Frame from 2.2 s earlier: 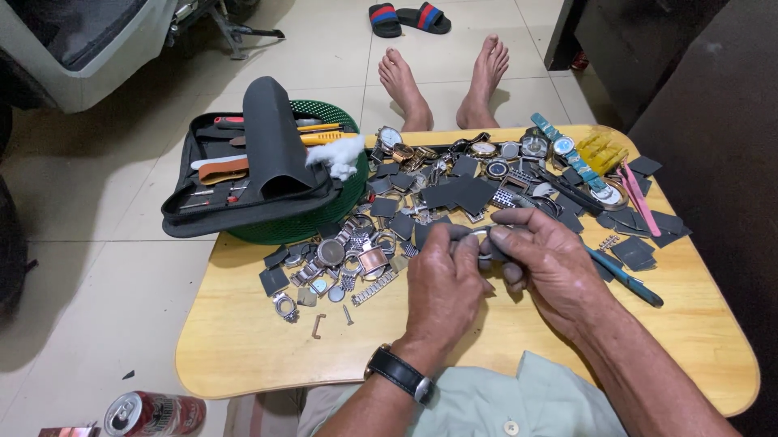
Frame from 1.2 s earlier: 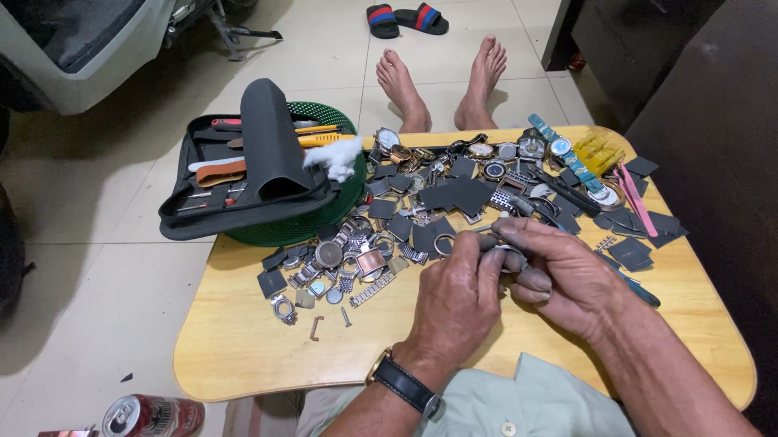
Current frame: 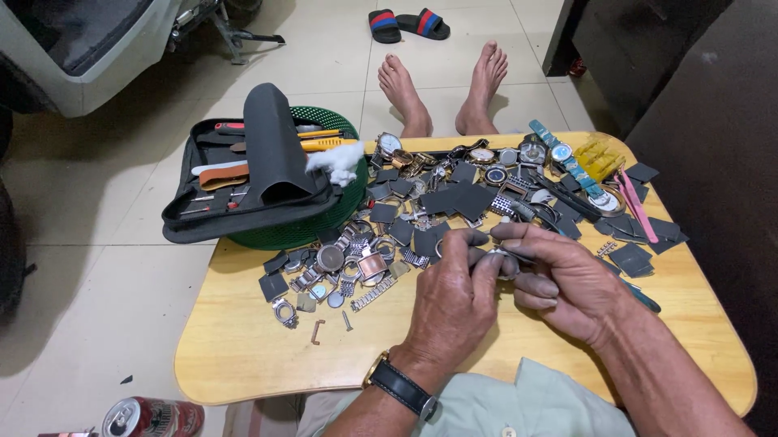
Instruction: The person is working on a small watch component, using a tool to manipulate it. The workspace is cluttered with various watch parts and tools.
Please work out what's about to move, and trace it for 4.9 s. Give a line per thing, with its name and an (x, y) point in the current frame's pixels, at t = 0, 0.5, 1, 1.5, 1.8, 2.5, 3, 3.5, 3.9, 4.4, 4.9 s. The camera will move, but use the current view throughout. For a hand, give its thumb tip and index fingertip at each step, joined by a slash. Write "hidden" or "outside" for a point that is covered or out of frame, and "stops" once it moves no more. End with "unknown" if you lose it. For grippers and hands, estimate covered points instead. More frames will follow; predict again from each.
silver metal watch case: (503, 262) (504, 264) (488, 255) (499, 258) (501, 261) (503, 268) (489, 261) (488, 263) (486, 262) (492, 268) (494, 257)
small dark sandpaper piece: (517, 254) (504, 250) (510, 261) (505, 243) (506, 248) (509, 255) (497, 256) (490, 247) (490, 251) (486, 248) (502, 245)
left hand: (492, 260)/(480, 243) (497, 263)/(486, 255) (473, 248)/(468, 235) (483, 250)/(486, 250) (485, 252)/(488, 255) (494, 263)/(483, 251) (475, 254)/(473, 252) (470, 248)/(474, 249) (469, 247)/(477, 250) (468, 252)/(465, 224) (473, 258)/(474, 234)
right hand: (515, 245)/(501, 228) (506, 241)/(495, 233) (507, 247)/(496, 227) (513, 234)/(504, 221) (511, 236)/(502, 226) (507, 243)/(496, 232) (500, 246)/(495, 229) (494, 236)/(500, 223) (489, 239)/(498, 225) (490, 236)/(490, 233) (505, 231)/(503, 219)

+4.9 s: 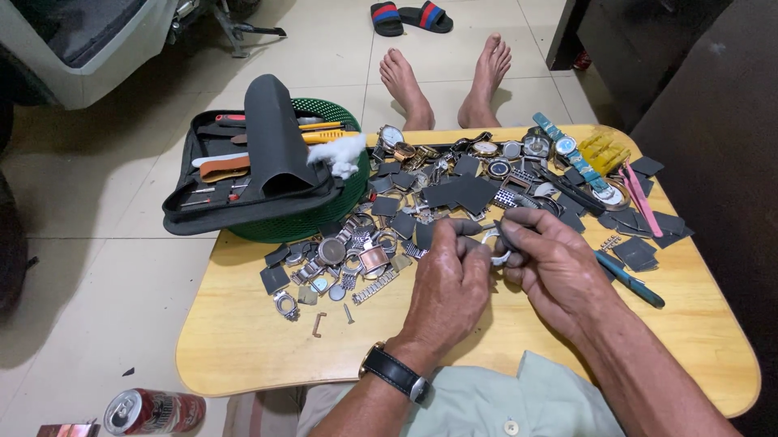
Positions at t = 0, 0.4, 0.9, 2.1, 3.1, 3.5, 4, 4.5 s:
small dark sandpaper piece: (504, 238) (493, 253) (502, 238) (501, 248) (502, 249) (505, 250) (502, 245) (503, 241)
left hand: (476, 250)/(477, 226) (461, 245)/(459, 220) (477, 249)/(474, 222) (482, 254)/(469, 216) (484, 258)/(465, 213) (483, 258)/(464, 212) (480, 253)/(470, 218) (482, 246)/(486, 231)
right hand: (508, 224)/(506, 211) (494, 238)/(496, 220) (506, 226)/(509, 214) (502, 235)/(497, 220) (503, 237)/(500, 224) (504, 236)/(500, 221) (503, 232)/(500, 217) (508, 227)/(504, 211)

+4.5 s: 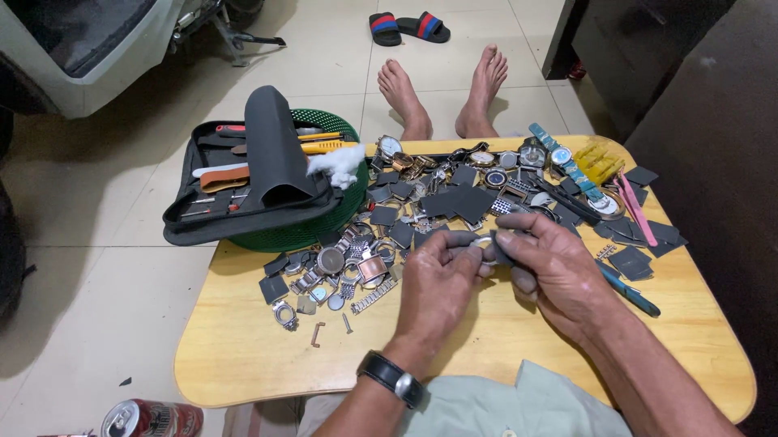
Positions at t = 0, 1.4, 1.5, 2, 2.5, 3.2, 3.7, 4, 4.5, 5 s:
silver metal watch case: (483, 249) (488, 262) (490, 262) (488, 262) (474, 254) (470, 247) (491, 260) (472, 252) (490, 260) (477, 254)
small dark sandpaper piece: (500, 249) (490, 251) (489, 248) (490, 254) (487, 257) (483, 252) (489, 241) (482, 252) (490, 240) (487, 253)
left hand: (478, 254)/(482, 238) (477, 265)/(470, 235) (482, 265)/(475, 237) (476, 263)/(468, 233) (462, 250)/(462, 229) (455, 249)/(465, 238) (478, 258)/(483, 250) (459, 250)/(471, 245) (472, 257)/(480, 257) (461, 251)/(468, 249)
right hand: (504, 235)/(500, 218) (492, 240)/(494, 228) (493, 237)/(496, 226) (489, 246)/(493, 228) (488, 247)/(488, 228) (484, 241)/(483, 226) (497, 230)/(501, 217) (486, 243)/(493, 227) (500, 230)/(507, 218) (490, 242)/(496, 227)

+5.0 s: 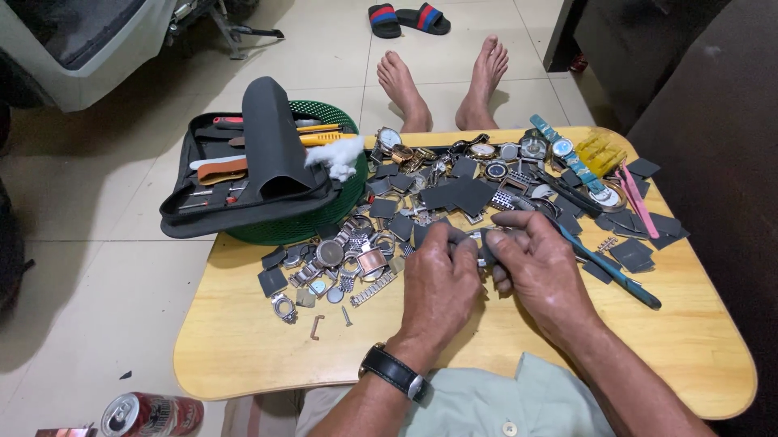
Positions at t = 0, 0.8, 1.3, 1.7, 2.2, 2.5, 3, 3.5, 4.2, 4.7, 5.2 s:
silver metal watch case: (479, 248) (493, 253) (486, 252) (479, 247) (495, 260) (497, 260) (490, 248) (504, 257) (490, 247) (487, 244) (491, 252)
small dark sandpaper piece: (489, 248) (494, 239) (491, 244) (488, 248) (491, 239) (493, 241) (501, 243) (498, 239) (508, 246) (501, 244) (496, 238)
left hand: (462, 244)/(469, 243) (470, 251)/(477, 250) (468, 244)/(481, 243) (468, 243)/(477, 241) (476, 248)/(475, 229) (478, 249)/(473, 229) (474, 239)/(473, 224) (492, 254)/(477, 243) (479, 243)/(467, 234) (473, 238)/(475, 238) (476, 245)/(490, 240)
right hand: (492, 236)/(497, 221) (501, 227)/(507, 216) (493, 235)/(502, 215) (490, 236)/(500, 218) (493, 228)/(497, 217) (495, 229)/(494, 218) (500, 228)/(495, 215) (505, 233)/(495, 222) (509, 235)/(496, 219) (502, 232)/(496, 215) (498, 228)/(504, 214)

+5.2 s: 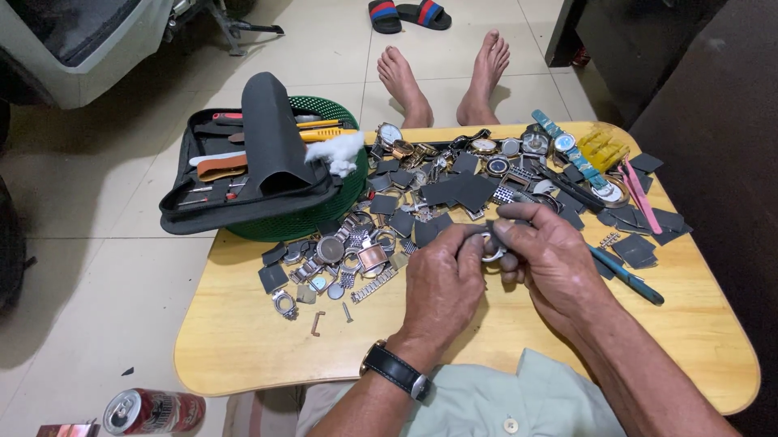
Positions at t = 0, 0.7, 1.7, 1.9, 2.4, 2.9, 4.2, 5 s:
silver metal watch case: (491, 248) (479, 241) (495, 243) (483, 237) (479, 242) (497, 241) (502, 247) (480, 235)
left hand: (476, 240)/(490, 235) (458, 237)/(472, 234) (479, 242)/(488, 239) (465, 236)/(473, 233) (463, 235)/(473, 232) (479, 240)/(487, 238) (492, 249)/(493, 249) (467, 233)/(474, 232)
right hand: (498, 224)/(504, 210) (491, 228)/(497, 209) (504, 218)/(500, 211) (499, 227)/(494, 211) (495, 230)/(489, 215) (508, 216)/(507, 206) (510, 226)/(498, 216) (497, 225)/(498, 211)

